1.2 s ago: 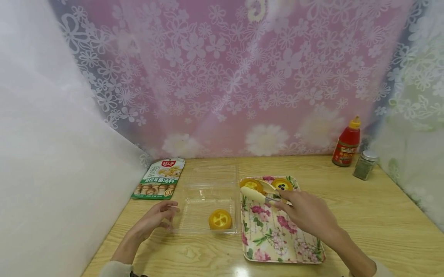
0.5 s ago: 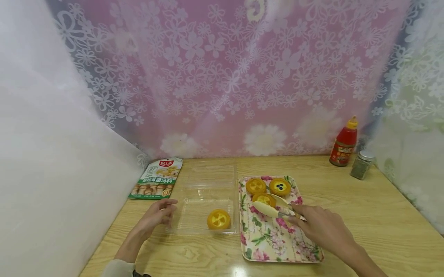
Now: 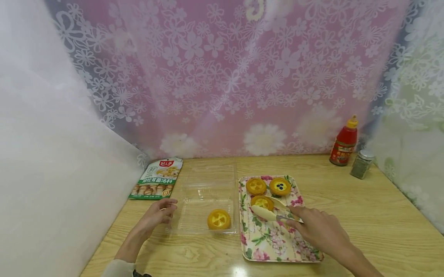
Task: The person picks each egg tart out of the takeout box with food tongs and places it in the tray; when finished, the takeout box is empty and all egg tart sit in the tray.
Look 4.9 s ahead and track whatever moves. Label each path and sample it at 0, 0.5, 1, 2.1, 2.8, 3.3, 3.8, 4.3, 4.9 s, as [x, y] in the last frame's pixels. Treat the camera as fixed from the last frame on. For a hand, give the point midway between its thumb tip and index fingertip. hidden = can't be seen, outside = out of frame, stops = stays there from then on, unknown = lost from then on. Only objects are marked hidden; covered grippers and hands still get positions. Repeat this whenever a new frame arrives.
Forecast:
cream-tipped food tongs: [279, 213] [279, 214] [280, 205] [235, 220] [229, 210] [226, 214] [226, 212] [250, 200] [291, 203]
egg tart with yellow fruit pieces: [219, 220] [219, 220] [219, 220] [219, 220] [213, 211] [213, 212] [211, 210] [232, 191] [272, 194]
right hand: [290, 218] [290, 218] [291, 209] [244, 221] [237, 213] [234, 216] [234, 214] [259, 202] [300, 208]

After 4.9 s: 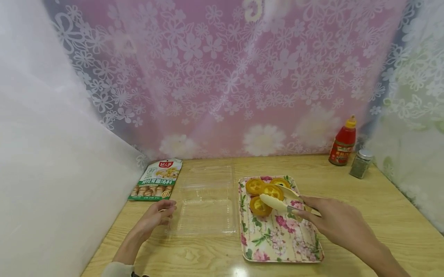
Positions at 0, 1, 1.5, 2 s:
cream-tipped food tongs: [291, 203] [306, 216] [306, 215] hidden
egg tart with yellow fruit pieces: [272, 194] [287, 206] stops
right hand: [300, 208] [317, 219] [317, 218] unknown

